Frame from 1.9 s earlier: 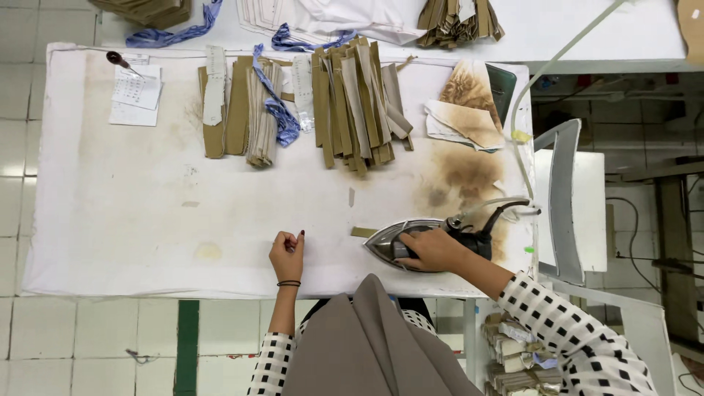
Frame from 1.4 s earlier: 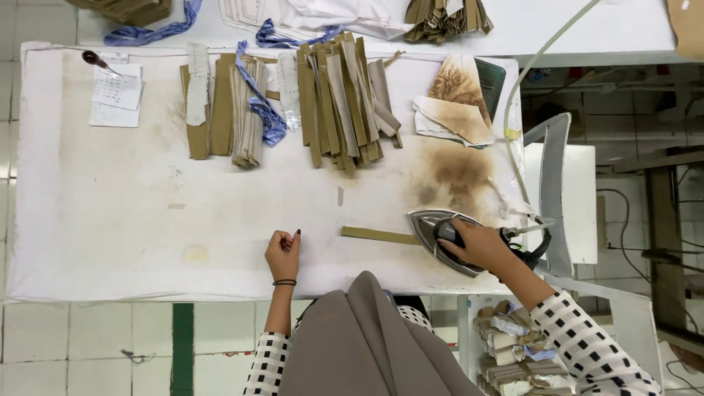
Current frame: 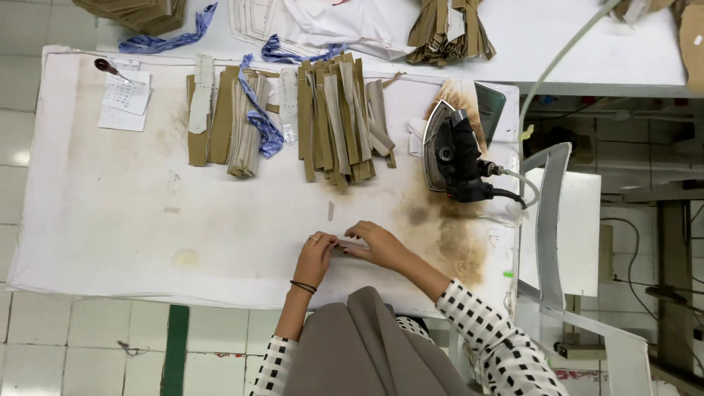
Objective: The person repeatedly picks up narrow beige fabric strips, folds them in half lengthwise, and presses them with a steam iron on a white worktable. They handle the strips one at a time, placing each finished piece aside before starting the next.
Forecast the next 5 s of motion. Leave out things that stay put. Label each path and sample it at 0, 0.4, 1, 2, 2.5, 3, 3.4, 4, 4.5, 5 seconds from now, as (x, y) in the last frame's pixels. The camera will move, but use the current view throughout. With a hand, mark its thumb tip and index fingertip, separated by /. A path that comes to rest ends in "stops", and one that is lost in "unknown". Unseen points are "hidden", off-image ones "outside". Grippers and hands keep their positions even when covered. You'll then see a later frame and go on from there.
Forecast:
beige fabric strip: (350, 245) (321, 345) outside (300, 378) (289, 382) (287, 371) (287, 381) (296, 355) (338, 272) (351, 263)
left hand: (333, 243)/(337, 242) (340, 258)/(342, 251) (340, 280)/(349, 270) (353, 283)/(354, 274) (351, 284)/(351, 283) (351, 284)/(355, 280) (347, 280)/(346, 282) (351, 274)/(344, 268) (351, 270)/(344, 272) (351, 271)/(349, 269)
right hand: (350, 251)/(346, 237) (355, 259)/(353, 255) (363, 282)/(356, 279) (365, 285)/(364, 282) (359, 291)/(359, 286) (362, 285)/(359, 282) (360, 280)/(360, 279) (356, 277)/(357, 274) (376, 270)/(386, 258) (370, 270)/(372, 272)

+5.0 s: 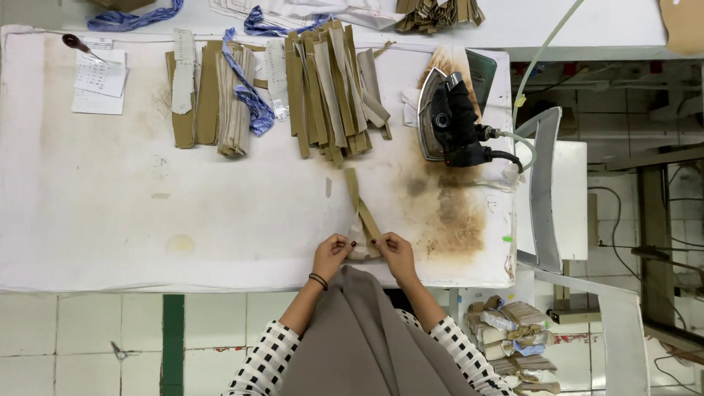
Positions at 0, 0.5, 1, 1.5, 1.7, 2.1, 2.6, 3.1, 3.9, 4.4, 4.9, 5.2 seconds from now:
beige fabric strip: (364, 213) (360, 221) (385, 234) (399, 212) (385, 226) (372, 239) (370, 235) (369, 235) (370, 232) (371, 228) (345, 92) (353, 84)
beige fabric strip: (356, 229) (355, 232) (333, 229) (247, 228) (247, 228) (247, 228) (247, 228) (247, 228) (247, 228) (247, 228) (247, 226) (321, 232)
left hand: (352, 244)/(349, 243) (351, 234)/(349, 246) (309, 235)/(309, 237) (340, 217)/(333, 192) (377, 223)/(385, 219) (344, 244)/(347, 241) (328, 235)/(322, 240) (326, 236)/(321, 239) (354, 254)/(358, 234) (286, 218)/(283, 206) (250, 229)/(250, 224) (326, 233)/(327, 230)
right hand: (372, 240)/(374, 243) (365, 243)/(365, 244) (420, 234)/(418, 232) (423, 235)/(421, 229) (403, 233)/(399, 234) (401, 240)/(397, 238) (412, 235)/(417, 234) (413, 236)/(419, 234) (385, 246)/(390, 232) (364, 235)/(361, 227) (340, 101)/(345, 81) (337, 238)/(329, 223)

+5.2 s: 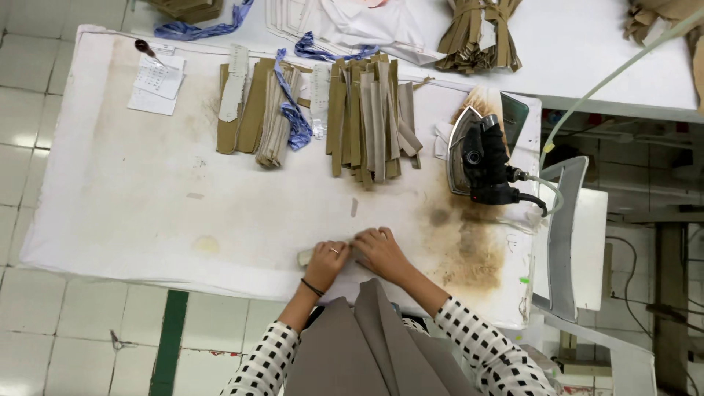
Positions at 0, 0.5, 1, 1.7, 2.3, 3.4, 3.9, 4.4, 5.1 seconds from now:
beige fabric strip: (343, 252) (376, 259) (381, 260) (380, 262) (384, 262) (379, 258) (379, 259) (375, 155) (373, 129)
left hand: (346, 253)/(348, 250) (343, 260)/(342, 257) (341, 254)/(335, 257) (338, 255)/(333, 257) (358, 261)/(363, 254) (377, 281)/(378, 258) (370, 271)/(372, 257) (267, 207)/(267, 200) (243, 152)/(247, 154)
right hand: (358, 259)/(352, 244) (412, 270)/(412, 269) (419, 269)/(426, 272) (423, 272)/(428, 275) (420, 269)/(413, 261) (393, 286)/(402, 267) (381, 267)/(376, 259) (387, 167)/(382, 164) (435, 202)/(430, 196)

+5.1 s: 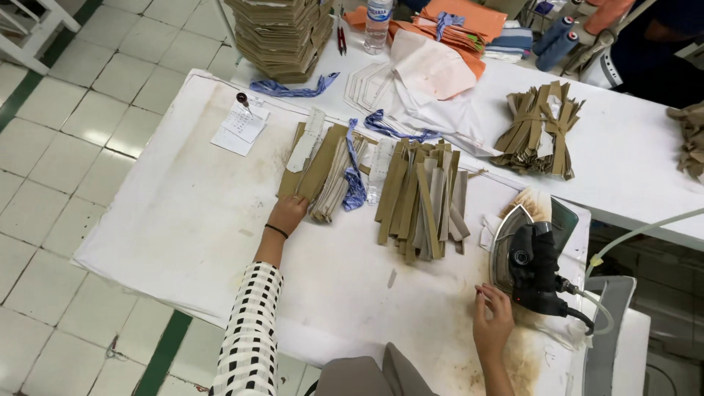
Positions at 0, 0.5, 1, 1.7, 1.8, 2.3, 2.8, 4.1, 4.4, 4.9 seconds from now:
beige fabric strip: hidden hidden hidden (318, 167) (310, 144) (419, 341) (413, 328) (326, 208) stops
beige fabric strip: hidden hidden hidden (320, 167) (314, 144) (424, 344) (417, 330) stops
left hand: (301, 202)/(304, 205) (302, 193)/(302, 196) (308, 194)/(308, 195) (305, 179)/(304, 179) (292, 163)/(289, 164) (416, 331)/(419, 330) (403, 318)/(399, 315) (374, 265)/(376, 255) (388, 319)/(381, 308) (390, 320)/(386, 311)
right hand: (481, 295)/(477, 288) (488, 309)/(484, 302) (491, 323)/(487, 317) (490, 321)/(487, 314) (493, 320)/(489, 313) (417, 357)/(415, 345) (435, 335)/(436, 332) (434, 353)/(441, 338) (434, 354)/(441, 337) (433, 355)/(436, 334)

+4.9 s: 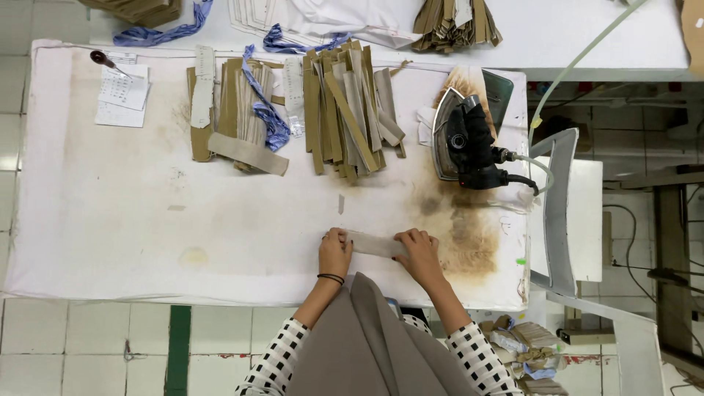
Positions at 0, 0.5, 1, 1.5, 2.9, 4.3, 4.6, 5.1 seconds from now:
left hand: (350, 242)/(344, 235) (353, 250)/(354, 247) (342, 237)/(340, 230) (342, 238)/(337, 231) (342, 238)/(337, 235) (362, 241)/(366, 234) (364, 239)/(365, 235) (343, 236)/(341, 234)
right hand: (397, 259)/(396, 240) (369, 255)/(363, 242) (420, 258)/(421, 257) (424, 261)/(423, 261) (427, 258)/(426, 260) (390, 262)/(402, 250) (397, 254)/(401, 245) (425, 257)/(426, 256)

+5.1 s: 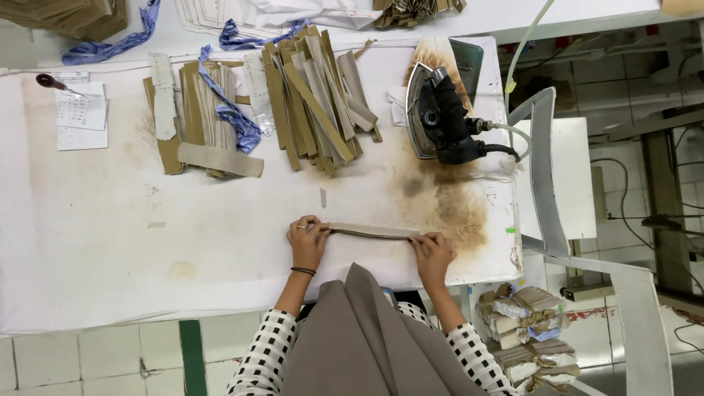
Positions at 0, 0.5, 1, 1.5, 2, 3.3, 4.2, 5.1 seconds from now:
beige fabric strip: (372, 231) (373, 231) (371, 230) (371, 232) (373, 233) (352, 239) (366, 248) (377, 260)
left hand: (328, 230)/(327, 229) (329, 230)/(325, 232) (327, 228)/(324, 233) (326, 230)/(324, 233) (327, 233)/(324, 234) (339, 233)/(340, 232) (352, 245)/(361, 238) (367, 259)/(375, 253)
right hand: (413, 241)/(413, 240) (416, 238)/(421, 239) (416, 237)/(421, 241) (416, 238)/(420, 241) (418, 241)/(422, 243) (350, 233)/(347, 229) (370, 238)/(369, 234) (382, 253)/(380, 253)

